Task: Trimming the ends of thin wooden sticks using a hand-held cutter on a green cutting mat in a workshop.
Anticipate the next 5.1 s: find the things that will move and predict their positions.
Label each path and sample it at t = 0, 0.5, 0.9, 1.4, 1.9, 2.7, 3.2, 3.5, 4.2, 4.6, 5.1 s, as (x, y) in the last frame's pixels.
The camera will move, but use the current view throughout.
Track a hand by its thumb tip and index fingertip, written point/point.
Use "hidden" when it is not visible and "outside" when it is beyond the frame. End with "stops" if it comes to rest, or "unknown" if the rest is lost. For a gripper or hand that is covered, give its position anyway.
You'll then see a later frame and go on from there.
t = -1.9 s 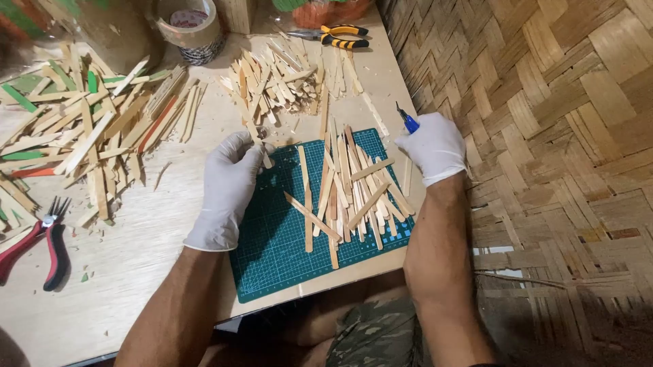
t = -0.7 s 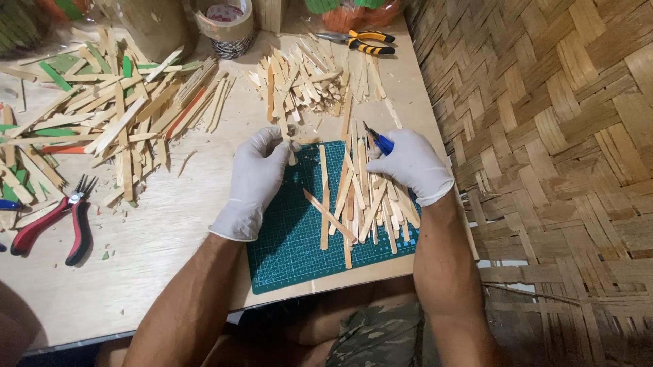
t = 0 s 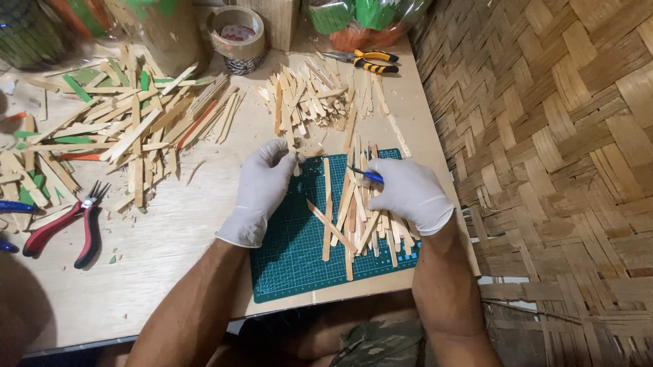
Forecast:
blue-handled cutter: (369, 175) (379, 165) (368, 185) (363, 190) (383, 155) (389, 170) (379, 150) (377, 149) (363, 151) (356, 158) (353, 160)
short wooden stick: (292, 150) (295, 151) (296, 150) (295, 151) (297, 153) (299, 155) (325, 153) (330, 154) (326, 161) (325, 162) (323, 165)
thin wooden stick: (369, 228) (369, 228) (369, 228) (369, 228) (369, 228) (355, 201) (343, 167) (341, 161) (333, 153) (328, 157) (327, 161)
left hand: (295, 160)/(302, 152) (299, 161)/(304, 153) (299, 161)/(306, 153) (299, 161)/(306, 153) (299, 163)/(307, 156) (301, 164)/(308, 157) (320, 174)/(327, 167) (321, 175)/(327, 168) stops
right hand: (368, 208)/(367, 180) (376, 190)/(375, 175) (370, 224)/(366, 181) (371, 229)/(365, 183) (378, 170)/(375, 156) (382, 182)/(368, 162) (364, 161)/(359, 148) (362, 146)/(355, 130) (332, 152)/(338, 146) (331, 158)/(336, 154) (333, 159)/(335, 152)

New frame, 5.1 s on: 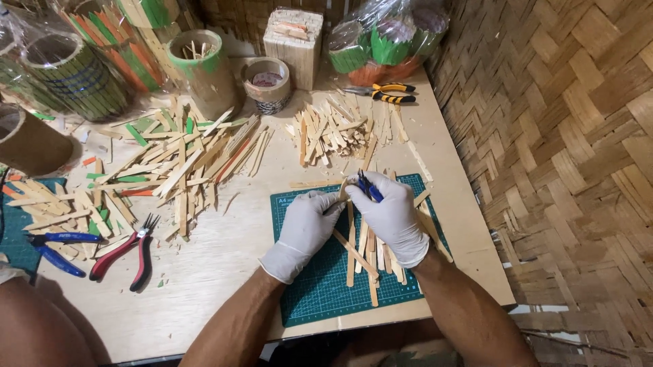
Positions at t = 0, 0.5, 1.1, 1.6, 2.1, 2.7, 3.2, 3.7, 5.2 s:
blue-handled cutter: (368, 188) (367, 187) (366, 186) (366, 191) (365, 194) (402, 170) (408, 164) (407, 164) (388, 165)
thin wooden stick: (345, 189) (364, 195) (358, 209) (332, 208) (334, 208) (352, 201) (358, 199) (361, 202) (338, 177)
left hand: (341, 206)/(346, 198) (343, 207)/(351, 199) (354, 212)/(349, 206) (348, 210)/(347, 211) (349, 211)/(349, 205) (352, 213)/(347, 194) (349, 208)/(349, 193) (356, 210)/(352, 195) (345, 193)/(349, 191)
right hand: (349, 187)/(351, 180) (343, 188)/(352, 183) (345, 189)/(352, 185) (341, 194)/(346, 184) (341, 191)/(347, 186) (368, 168)/(380, 176) (379, 161)/(385, 169) (375, 164)/(382, 168) (359, 174)/(366, 171)

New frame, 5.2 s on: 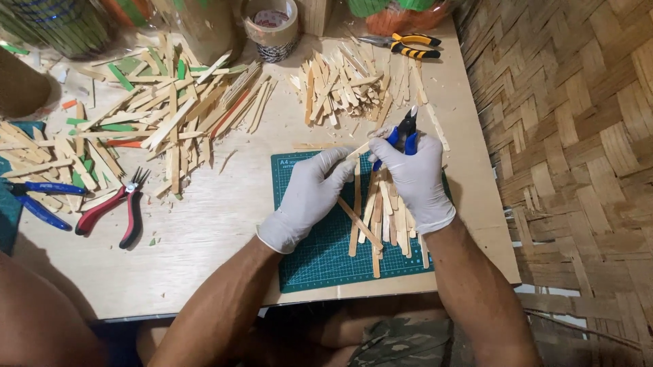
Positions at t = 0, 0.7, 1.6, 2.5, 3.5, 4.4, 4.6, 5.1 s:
blue-handled cutter: (404, 133) (368, 157) (360, 162) (359, 163) (356, 158) (368, 160) stops
thin wooden stick: (364, 148) (342, 131) (343, 136) (342, 138) (343, 135) (343, 147) stops
left hand: (354, 162)/(358, 159) (330, 143)/(341, 146) (330, 150)/(341, 150) (332, 153)/(342, 148) (330, 149)/(342, 147) (334, 159)/(340, 168) (329, 160)/(337, 159) (333, 162)/(340, 157)
right hand: (371, 141)/(378, 138) (354, 158)/(357, 147) (354, 163)/(352, 155) (351, 164)/(353, 161) (350, 161)/(356, 158) (360, 167)/(356, 155) stops

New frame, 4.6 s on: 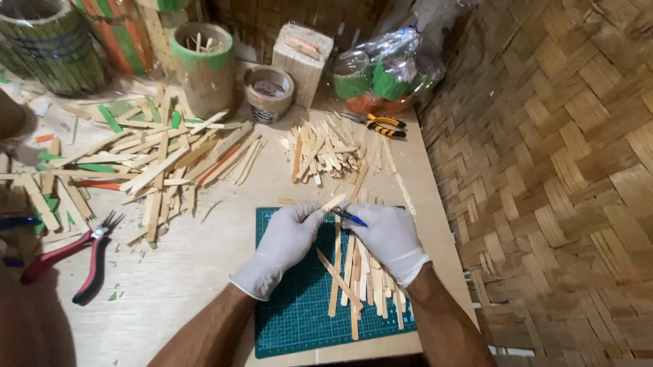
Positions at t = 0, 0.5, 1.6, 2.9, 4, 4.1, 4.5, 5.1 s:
blue-handled cutter: (350, 217) (350, 219) (348, 218) (349, 219) (373, 201) (373, 202) (398, 196) (402, 196)
thin wooden stick: (332, 204) (334, 207) (333, 206) (335, 208) (343, 206) (343, 210) (354, 205) (358, 206)
left hand: (319, 215)/(325, 214) (323, 217)/(328, 213) (322, 217)/(325, 212) (325, 218)/(330, 219) (333, 215)/(332, 226) (334, 218)/(333, 226) (334, 211)/(339, 209) (339, 223)/(340, 214)
right hand: (347, 224)/(342, 212) (345, 222)/(342, 216) (344, 222)/(346, 219) (345, 219)/(357, 224) (348, 208)/(353, 207) (347, 205)/(353, 214) (371, 191)/(380, 202) (373, 193)/(386, 206)

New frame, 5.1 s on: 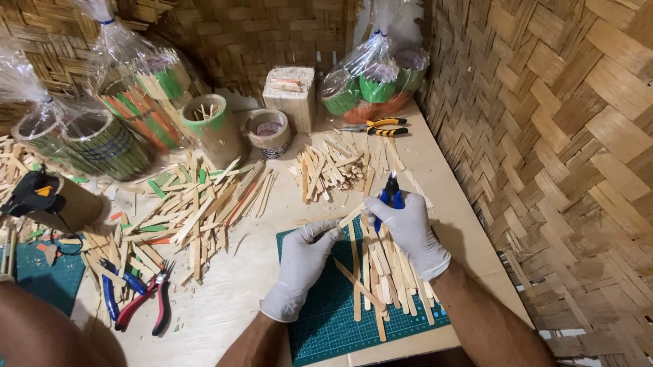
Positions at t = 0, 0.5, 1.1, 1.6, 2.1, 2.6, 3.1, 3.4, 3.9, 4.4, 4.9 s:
blue-handled cutter: (390, 196) (370, 217) (342, 234) (346, 232) (354, 222) (372, 208) (370, 207) (381, 201) (381, 201) (375, 201) (350, 227)
thin wooden stick: (352, 215) (347, 231) (310, 228) (314, 222) (321, 205) (353, 213) (353, 212) (359, 210) (360, 208) (351, 204) (333, 196)
left hand: (339, 235)/(340, 226) (351, 243)/(348, 231) (312, 214)/(309, 221) (317, 215)/(317, 213) (327, 228)/(334, 228) (349, 239)/(355, 240) (343, 236)/(346, 240) (332, 229)/(346, 232) (335, 231)/(344, 230) (339, 229)/(341, 230) (326, 222)/(327, 226)
right hand: (362, 200)/(377, 209) (350, 221)/(364, 233) (320, 249)/(333, 255) (324, 248)/(330, 253) (336, 236)/(339, 237) (346, 219)/(356, 223) (345, 221)/(358, 225) (360, 215)/(363, 213) (358, 216)/(359, 213) (348, 211)/(356, 211) (341, 226)/(341, 226)

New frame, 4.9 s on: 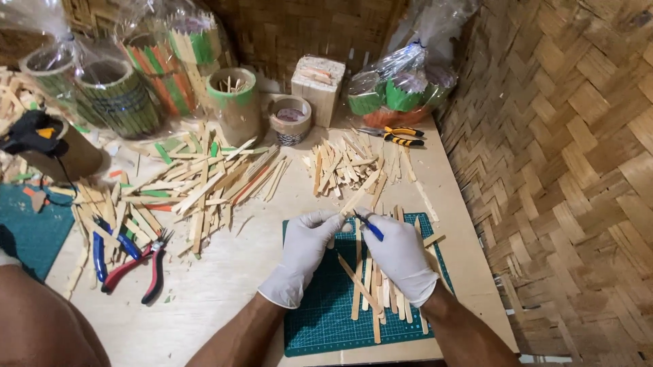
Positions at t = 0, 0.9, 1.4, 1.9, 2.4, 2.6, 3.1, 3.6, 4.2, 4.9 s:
thin wooden stick: (359, 194) (361, 196) (360, 196) (358, 192) (363, 202) stops

